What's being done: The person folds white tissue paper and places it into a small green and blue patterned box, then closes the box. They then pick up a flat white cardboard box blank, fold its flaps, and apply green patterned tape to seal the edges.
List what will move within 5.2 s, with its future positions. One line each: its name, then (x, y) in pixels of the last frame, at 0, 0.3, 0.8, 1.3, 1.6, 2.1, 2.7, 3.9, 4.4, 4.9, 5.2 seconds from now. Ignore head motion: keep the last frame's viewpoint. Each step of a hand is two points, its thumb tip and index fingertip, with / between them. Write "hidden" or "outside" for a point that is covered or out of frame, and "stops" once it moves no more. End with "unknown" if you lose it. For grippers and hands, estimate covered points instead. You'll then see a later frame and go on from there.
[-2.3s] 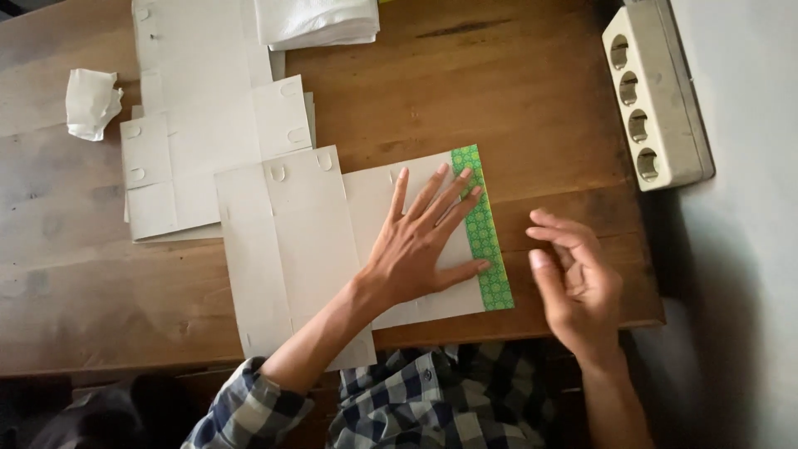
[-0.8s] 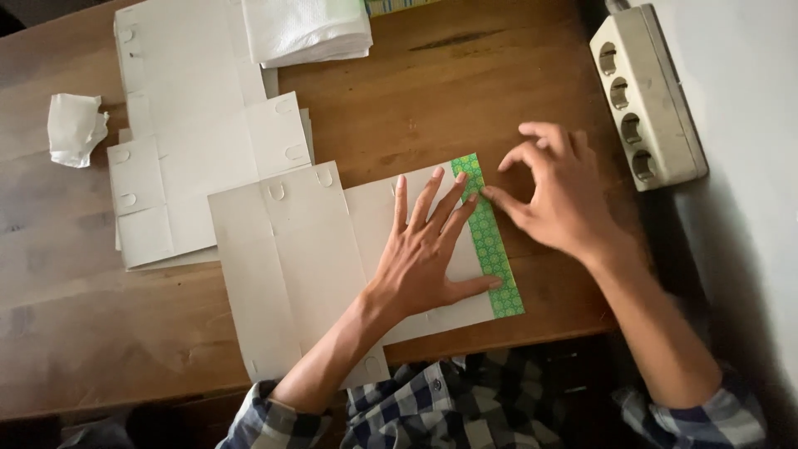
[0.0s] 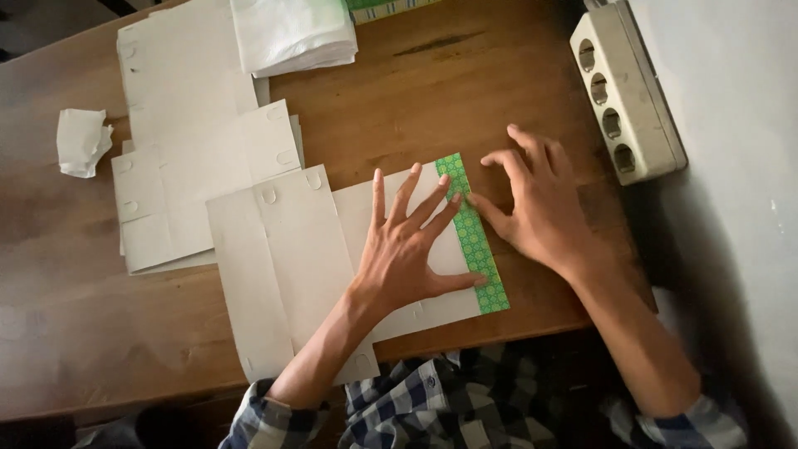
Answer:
right hand: (469, 199)/(490, 165) (482, 246)/(500, 201) (497, 280)/(512, 230) (478, 231)/(508, 172) (464, 192)/(497, 132) (467, 193)/(499, 131) (496, 272)/(526, 213) (470, 205)/(497, 147) (465, 191)/(497, 131) (489, 259)/(518, 198) (497, 279)/(526, 219)

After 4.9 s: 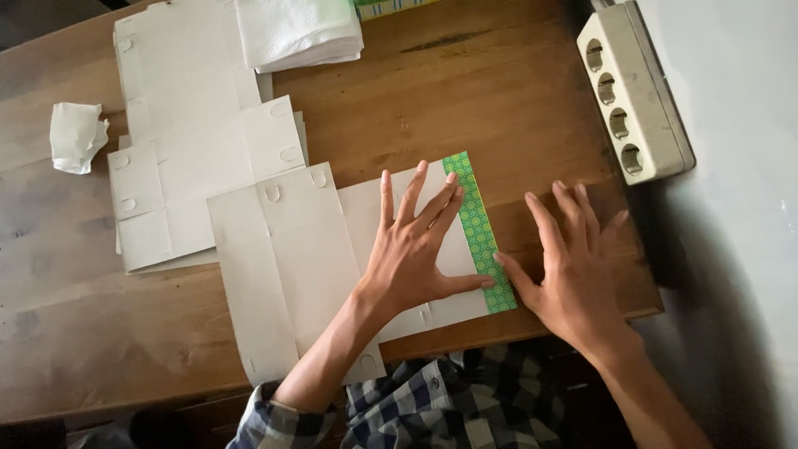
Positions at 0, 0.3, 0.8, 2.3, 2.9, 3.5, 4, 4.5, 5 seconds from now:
green patterned cardboard box blank with white inside: (350, 261) (351, 261) (351, 261) (357, 266) (355, 275) (326, 278) (356, 252) (360, 244) (355, 241)
left hand: (497, 284)/(462, 190) (498, 284)/(463, 188) (495, 282)/(461, 190) (480, 315)/(456, 207) (274, 402)/(285, 364) (60, 359)/(11, 356) (302, 219)/(289, 152) (482, 272)/(473, 212) (477, 266)/(472, 213)
right hand: (500, 258)/(530, 197) (507, 278)/(538, 218) (491, 239)/(518, 181) (508, 275)/(506, 228) (511, 241)/(488, 241) (548, 251)/(560, 231) (480, 223)/(485, 198) (496, 214)/(498, 190) (497, 226)/(476, 189)

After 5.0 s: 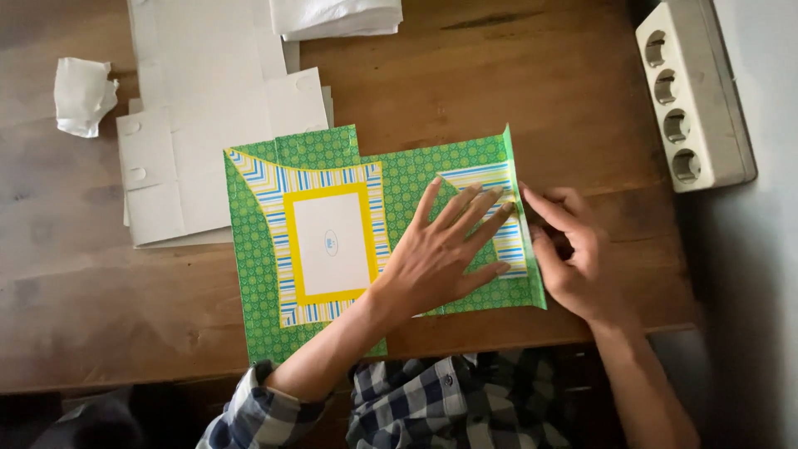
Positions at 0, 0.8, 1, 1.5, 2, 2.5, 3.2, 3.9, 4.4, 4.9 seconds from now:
left hand: (510, 270)/(508, 213) (504, 281)/(494, 182) (509, 282)/(498, 185) (515, 279)/(498, 186) (514, 281)/(507, 194) (514, 283)/(504, 196) (513, 284)/(500, 190) (516, 285)/(501, 194) (518, 302)/(502, 193) (518, 299)/(503, 192)
right hand: (536, 230)/(518, 188) (506, 237)/(491, 201) (534, 224)/(518, 195) (510, 233)/(533, 188) (516, 235)/(531, 191) (516, 222)/(531, 188) (506, 183)/(523, 137) (509, 185)/(530, 142) (519, 247)/(539, 190) (526, 275)/(550, 222)

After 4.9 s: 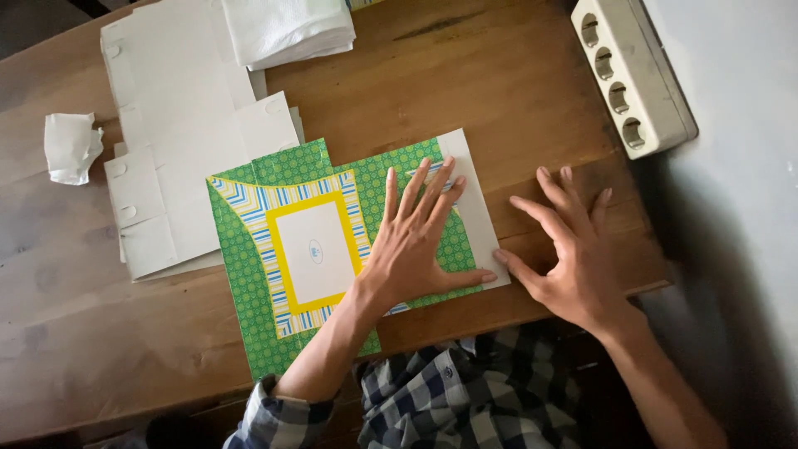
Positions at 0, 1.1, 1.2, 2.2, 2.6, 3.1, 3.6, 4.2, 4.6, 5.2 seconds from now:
left hand: (494, 278)/(465, 179) (491, 274)/(450, 158) (491, 276)/(452, 160) (493, 280)/(465, 197) stops
right hand: (499, 254)/(512, 201) (467, 154)/(484, 105) (470, 163)/(487, 114) (498, 257)/(512, 199) (477, 204)/(494, 144) (471, 170)/(487, 120) (495, 250)/(509, 194) (486, 218)/(499, 160) (473, 166)/(496, 103) (479, 206)/(493, 152)

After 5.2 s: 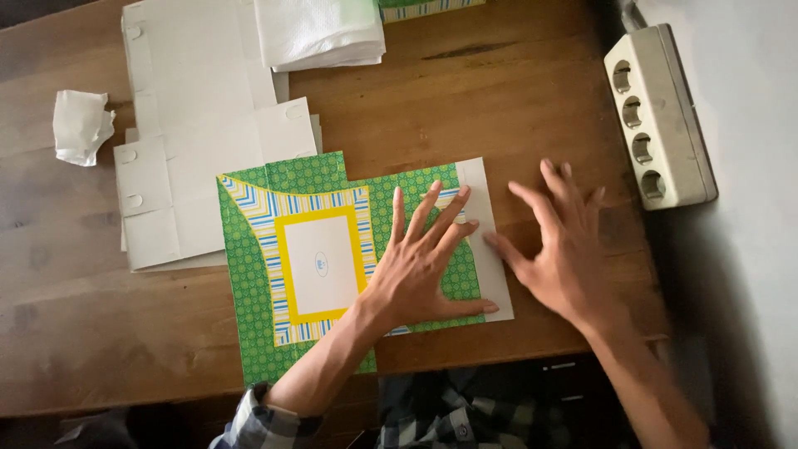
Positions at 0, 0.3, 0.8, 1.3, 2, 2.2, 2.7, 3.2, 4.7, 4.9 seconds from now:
green patterned cardboard box blank with white inside: (370, 256) (370, 255) (370, 256) (371, 259) (378, 285) (386, 306) (361, 286) (421, 183) (459, 202) (460, 201)
left hand: (497, 311)/(478, 227) (497, 312)/(477, 228) (497, 312)/(478, 228) (500, 315)/(479, 233) (481, 369)/(471, 352) outside (431, 368)/(415, 362) (529, 282)/(518, 220) (513, 297)/(533, 249) (511, 302)/(530, 255)
right hand: (490, 238)/(511, 186) (503, 283)/(523, 233) (499, 275)/(524, 228) (487, 201)/(511, 152) (536, 273)/(533, 263) (569, 297)/(549, 283) (548, 312)/(544, 296) (492, 315)/(496, 315) (584, 324)/(587, 351) (581, 334)/(592, 337)

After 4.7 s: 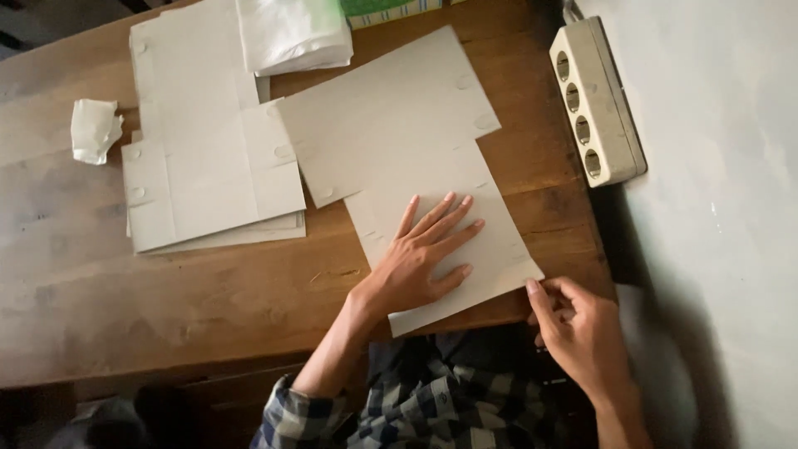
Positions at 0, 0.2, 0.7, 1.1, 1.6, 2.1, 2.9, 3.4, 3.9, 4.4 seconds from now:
green patterned cardboard box blank with white inside: (415, 181) (416, 181) (419, 177) (421, 180) (430, 178) (345, 150) (350, 142) (345, 150) stops
left hand: (467, 266)/(481, 221) (465, 271)/(480, 227) (368, 131)/(329, 84) (371, 141)/(323, 80) (350, 102)/(339, 61) (248, 74)/(229, 39) unknown
right hand: (529, 287)/(534, 313) (528, 297)/(540, 301) (528, 295)/(539, 302) (531, 293)/(540, 301) (555, 293)/(562, 302) (469, 258)/(477, 265) (469, 248)/(477, 250) (468, 241)/(475, 240) (450, 250)/(446, 234) (454, 244)/(451, 234)

